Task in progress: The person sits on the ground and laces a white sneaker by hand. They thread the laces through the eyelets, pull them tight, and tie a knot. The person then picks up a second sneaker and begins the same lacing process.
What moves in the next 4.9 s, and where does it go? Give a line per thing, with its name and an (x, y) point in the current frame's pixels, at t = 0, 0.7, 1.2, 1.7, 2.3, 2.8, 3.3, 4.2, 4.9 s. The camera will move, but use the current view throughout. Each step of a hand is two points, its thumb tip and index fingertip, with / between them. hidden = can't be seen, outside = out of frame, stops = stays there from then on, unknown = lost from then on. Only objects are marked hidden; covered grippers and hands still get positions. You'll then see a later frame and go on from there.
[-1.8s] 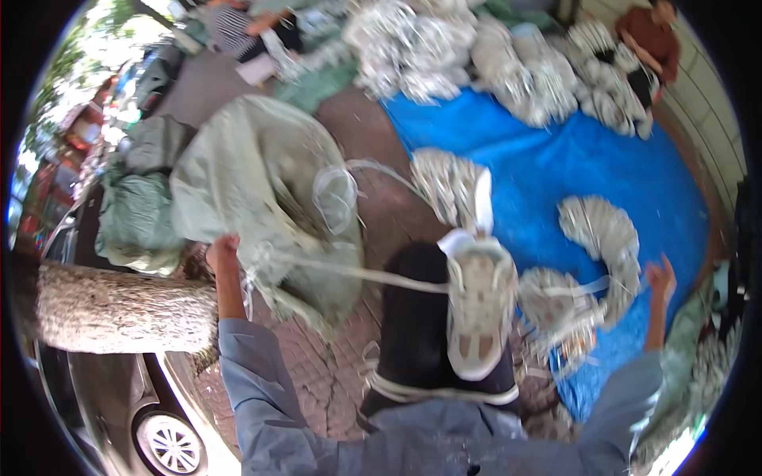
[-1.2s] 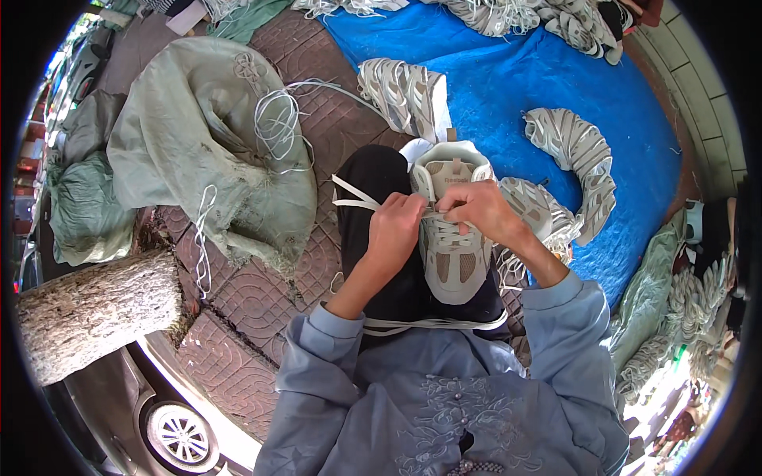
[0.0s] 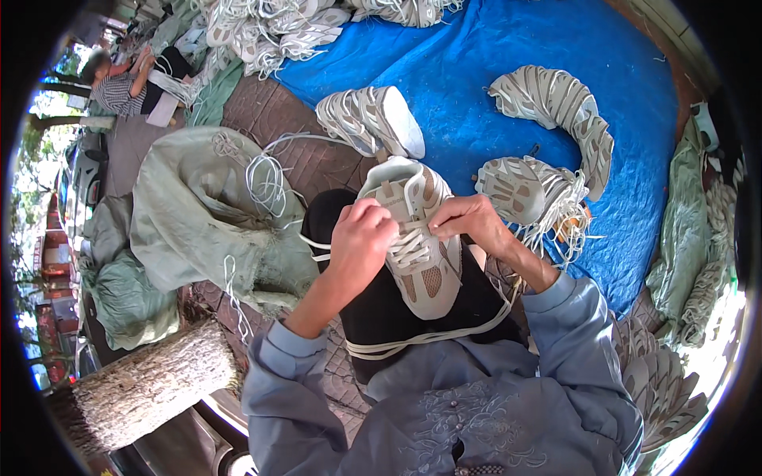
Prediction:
laced white and beige sneaker upper: (413, 240) (417, 243) (419, 243) (421, 239) (417, 238) (408, 236) (435, 232) (415, 235) (414, 231)
flat white shoelace: (408, 243) (415, 245) (417, 246) (417, 244) (410, 235) (403, 231) (432, 230) (411, 235) (412, 228)
left hand: (391, 231)/(393, 229) (418, 210)/(421, 213) (415, 220)/(415, 224) (417, 218)/(420, 222) (363, 201)/(365, 197) (287, 208)/(296, 199) (249, 218)/(237, 213) (381, 227)/(383, 220) (383, 221)/(387, 213)
right hand: (437, 236)/(434, 229) (435, 220)/(437, 216) (435, 221)/(438, 217) (436, 218)/(441, 216) (433, 225)/(431, 211) (430, 168)/(419, 171) (561, 118)/(558, 110) (426, 209)/(415, 201) (445, 177)/(434, 169)

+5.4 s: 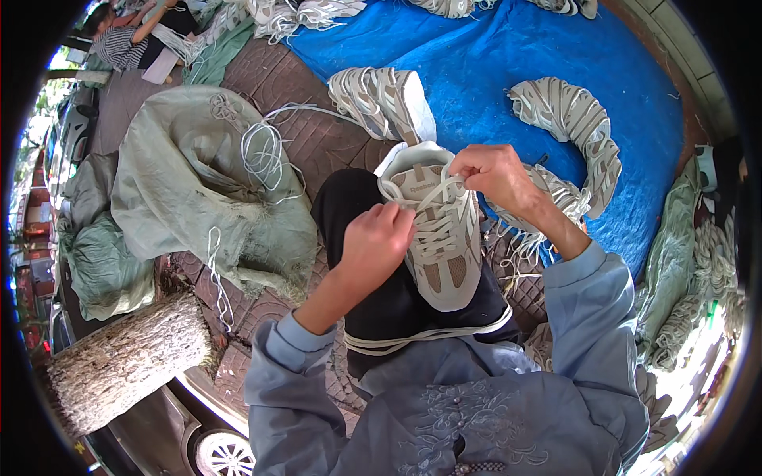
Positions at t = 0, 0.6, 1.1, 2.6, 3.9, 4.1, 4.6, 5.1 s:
left hand: (407, 226)/(407, 221) (398, 214)/(399, 208) (407, 209)/(410, 201) (435, 217)/(433, 217) (410, 200)/(415, 191) (407, 199)/(409, 191) (331, 183)/(334, 173) (254, 149)/(260, 136)
right hand: (470, 178)/(460, 173) (491, 160)/(478, 159) (506, 172)/(491, 161) (453, 206)/(455, 203) (470, 193)/(476, 193) (470, 201)/(476, 202) (477, 195)/(473, 179) (549, 133)/(541, 123)

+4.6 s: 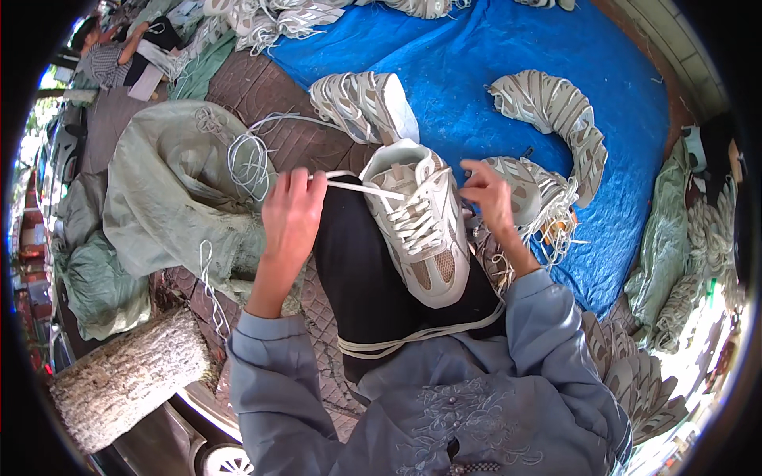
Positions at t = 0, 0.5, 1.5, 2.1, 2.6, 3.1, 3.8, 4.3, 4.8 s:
flat white shoelace: (413, 218) (413, 217) (438, 199) (413, 217) (414, 217) (411, 218) (416, 233) (414, 243) (409, 235)
left hand: (313, 189)/(315, 178) (236, 160)/(242, 147) (420, 241)/(429, 220) (223, 202)/(223, 180) (162, 247)/(163, 239) (216, 218)/(218, 212) (378, 218)/(377, 217) (386, 231)/(383, 223) (382, 218)/(381, 218)
right hand: (460, 191)/(455, 176) (529, 124)/(519, 114) (637, 80)/(628, 70) (658, 109)/(652, 100) (677, 107)/(673, 101) (583, 110)/(575, 105) (409, 215)/(406, 216) (409, 231)/(407, 233) (426, 215)/(422, 209)

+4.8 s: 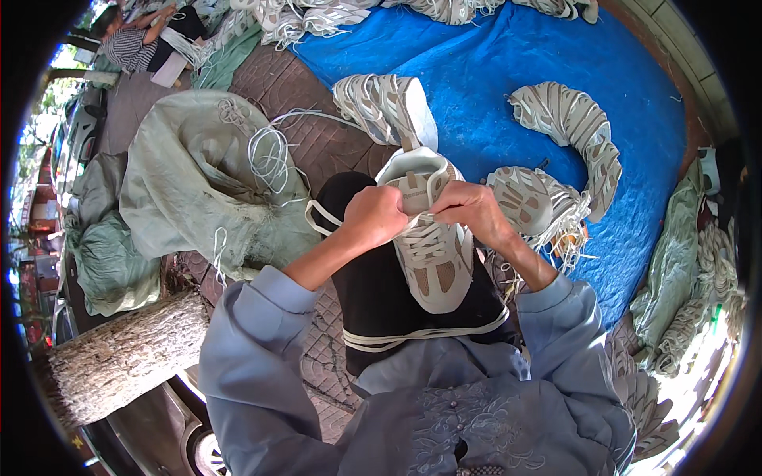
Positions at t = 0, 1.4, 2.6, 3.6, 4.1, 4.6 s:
flat white shoelace: (423, 236) (424, 239) (421, 217) (417, 230) (422, 234) (422, 245)
left hand: (398, 218)/(397, 217) (432, 197)/(437, 197) (241, 181)/(247, 168) (382, 200)/(383, 197) (391, 211)/(391, 207) (396, 217)/(395, 210)
right hand: (440, 218)/(436, 211) (449, 208)/(449, 202) (520, 122)/(510, 120) (422, 231)/(423, 224) (421, 233)/(423, 225) (425, 244)/(424, 235)

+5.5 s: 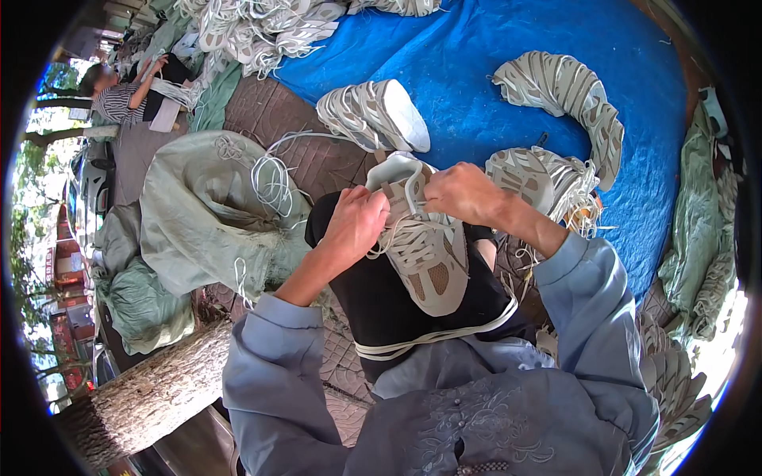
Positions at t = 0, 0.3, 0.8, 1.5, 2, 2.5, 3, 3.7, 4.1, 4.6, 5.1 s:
laced white and beige sneaker upper: (420, 238) (423, 237) (423, 239) (414, 237) (412, 231) (403, 222) (310, 186) (338, 179) (328, 162) (367, 208) (399, 239)
flat white shoelace: (412, 238) (412, 239) (415, 241) (403, 233) (401, 228) (382, 228) (286, 187) (308, 175) (295, 165) (331, 197) (378, 246)
white and beige sneaker upper: (398, 165) (398, 165) (398, 165) (398, 165) (398, 165) (398, 165) (398, 165) (459, 186) (405, 144) (414, 265) (441, 241)
left hand: (383, 213)/(382, 211) (387, 197)/(392, 190) (411, 195)/(417, 196) (323, 132)/(324, 130) (363, 160)/(361, 142) (356, 193)/(358, 175) (252, 156)/(255, 154) (283, 158)/(295, 157) (271, 161)/(288, 151) (308, 189)/(319, 187) (351, 234)/(358, 230)
right hand: (433, 207)/(438, 201) (428, 206)/(439, 199) (434, 202)/(436, 198) (429, 201)/(431, 196) (477, 221)/(473, 217) (539, 181)/(544, 168) (543, 171)/(540, 144) (455, 160)/(454, 159) (452, 146)/(435, 137) (458, 287)/(455, 284) (468, 295)/(472, 287)

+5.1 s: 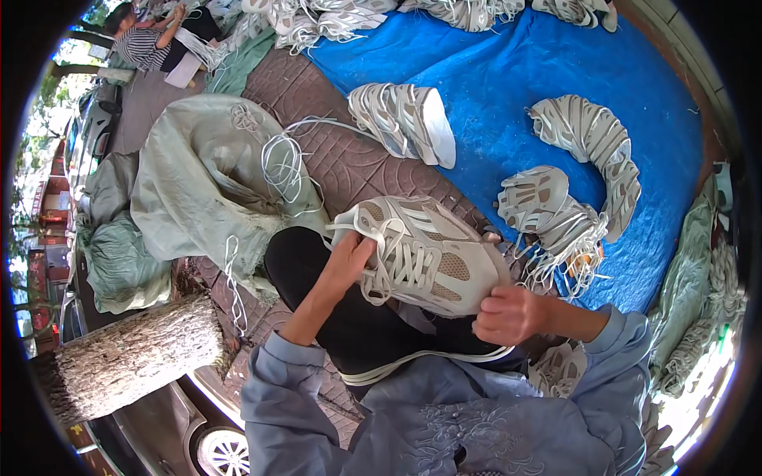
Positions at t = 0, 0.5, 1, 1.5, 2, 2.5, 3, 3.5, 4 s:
laced white and beige sneaker upper: (423, 256) (433, 252) (480, 106) (445, 134) (445, 123) (463, 151) hidden hidden hidden
flat white shoelace: (399, 259) (421, 260) (449, 115) hidden hidden hidden hidden hidden hidden
white and beige sneaker upper: (458, 264) (454, 184) (450, 141) (446, 116) (438, 100) (469, 127) hidden hidden hidden
nested stack of laced sneaker uppers: (401, 123) (401, 123) (401, 123) (401, 123) (408, 119) (435, 148) (443, 152) (458, 144) (458, 144)
bunch of unlaced sneaker uppers: (533, 198) (533, 198) (533, 198) (533, 198) (533, 198) (533, 198) (533, 198) (558, 231) (569, 155)
left hand: (370, 240)/(375, 237) (400, 233)/(392, 210) (397, 102)/(394, 71) (335, 123)/(333, 132) (365, 97)/(377, 104) (397, 130)/(406, 138) (383, 129)/(378, 142) (399, 129)/(393, 131) (472, 148)/(507, 156)
right hand: (483, 325)/(490, 318) (436, 208)/(436, 180) (494, 85)/(484, 80) (453, 133)/(458, 129) (451, 128)/(448, 124) (473, 164)/(471, 162) (540, 195)/(546, 175) (573, 231)/(574, 210) (649, 189)/(620, 114)

